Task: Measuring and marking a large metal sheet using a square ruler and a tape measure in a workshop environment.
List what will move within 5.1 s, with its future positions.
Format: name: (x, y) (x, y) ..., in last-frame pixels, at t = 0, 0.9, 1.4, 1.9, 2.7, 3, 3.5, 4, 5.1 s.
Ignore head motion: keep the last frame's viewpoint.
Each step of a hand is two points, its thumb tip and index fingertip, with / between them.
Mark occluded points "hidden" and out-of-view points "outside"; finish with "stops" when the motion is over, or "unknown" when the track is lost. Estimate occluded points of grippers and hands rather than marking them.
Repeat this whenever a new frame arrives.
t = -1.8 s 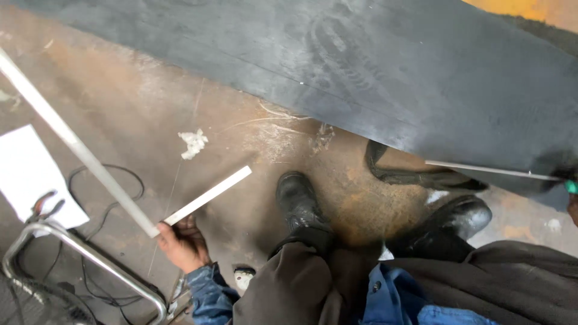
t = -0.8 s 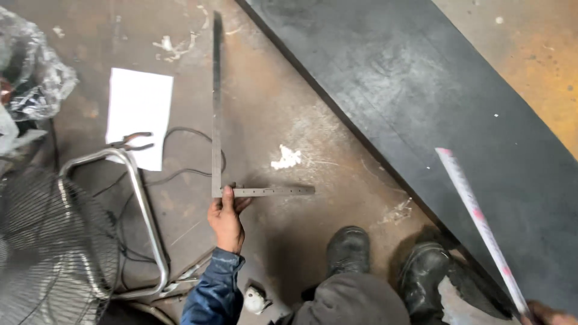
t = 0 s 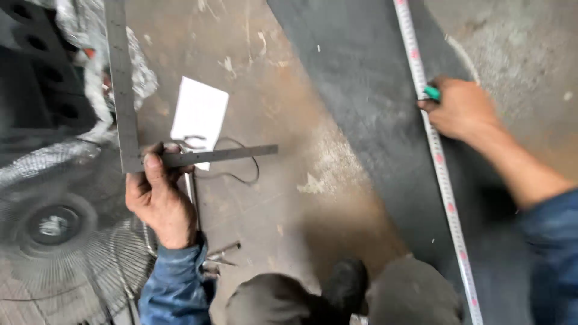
steel L-shaped square ruler: (125, 108) outside outside outside outside outside outside outside outside
white tape measure: (438, 158) (412, 74) (465, 58) outside outside outside outside outside outside
green-capped marker: (432, 93) (425, 82) hidden hidden outside outside outside outside outside
left hand: (146, 162)/(155, 150) outside outside outside outside outside outside outside outside
right hand: (422, 108)/(433, 95) (410, 87)/(429, 79) (451, 91)/(466, 76) unknown

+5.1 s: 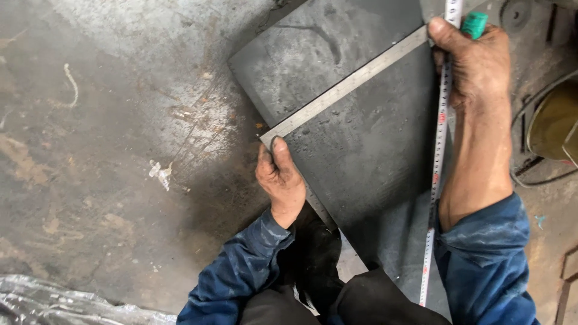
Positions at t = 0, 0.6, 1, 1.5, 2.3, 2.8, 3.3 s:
steel L-shaped square ruler: (325, 99) (325, 99) (327, 98) (325, 98) (337, 100) (281, 38) (272, 12)
white tape measure: (439, 149) (439, 144) (439, 144) (438, 146) (442, 182) hidden hidden
green-capped marker: (473, 25) (474, 25) (474, 24) (474, 25) (487, 33) hidden hidden
left hand: (278, 142)/(285, 144) (280, 141)/(286, 145) (279, 141)/(286, 145) (278, 141)/(286, 142) (280, 174)/(279, 161) (222, 121)/(225, 120) (217, 96)/(224, 90)
right hand: (430, 26)/(440, 32) (433, 23)/(442, 30) (432, 23)/(442, 29) (430, 22)/(439, 30) (443, 31)/(456, 27) unknown

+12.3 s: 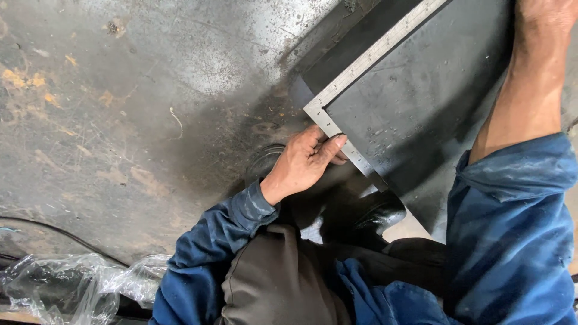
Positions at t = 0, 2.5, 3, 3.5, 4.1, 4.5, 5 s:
steel L-shaped square ruler: (363, 63) (324, 91) (340, 75) (306, 108) (329, 128) (329, 127) (326, 122)
white tape measure: hidden hidden hidden hidden (358, 203) (349, 238) (347, 172)
green-capped marker: hidden hidden hidden outside (389, 225) (342, 230) (364, 189)
left hand: (342, 141)/(343, 140) (348, 137)/(347, 135) (337, 136)/(337, 130) (102, 108)/(116, 74) (342, 18)/(351, 11) (351, 39)/(350, 44) (347, 46)/(348, 49)

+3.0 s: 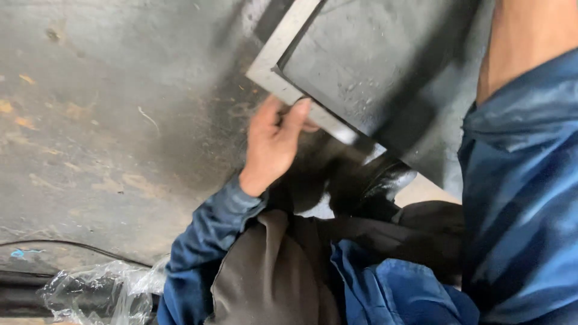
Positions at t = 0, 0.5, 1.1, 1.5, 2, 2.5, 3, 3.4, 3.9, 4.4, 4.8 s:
steel L-shaped square ruler: (287, 32) (206, 73) (281, 96) (289, 95) (294, 91) (306, 103) (313, 108) stops
white tape measure: hidden hidden (349, 174) (352, 211) (337, 142) (357, 169) (364, 175) stops
green-capped marker: hidden outside (387, 192) (343, 205) (359, 157) (371, 174) stops
left hand: (300, 104)/(301, 97) outside/(2, 80) outside outside outside (292, 9)/(303, 10) (296, 15)/(304, 21) (297, 17)/(305, 23) (300, 17)/(305, 20) stops

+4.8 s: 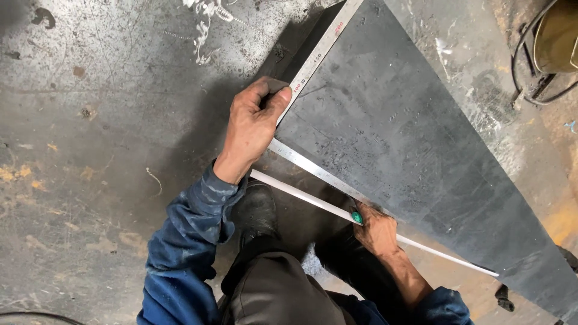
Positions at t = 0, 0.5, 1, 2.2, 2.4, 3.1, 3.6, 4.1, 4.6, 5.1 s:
steel L-shaped square ruler: (298, 160) (298, 160) (296, 159) (295, 157) (294, 155) (285, 153) (284, 153) (284, 152) (292, 152) (294, 154)

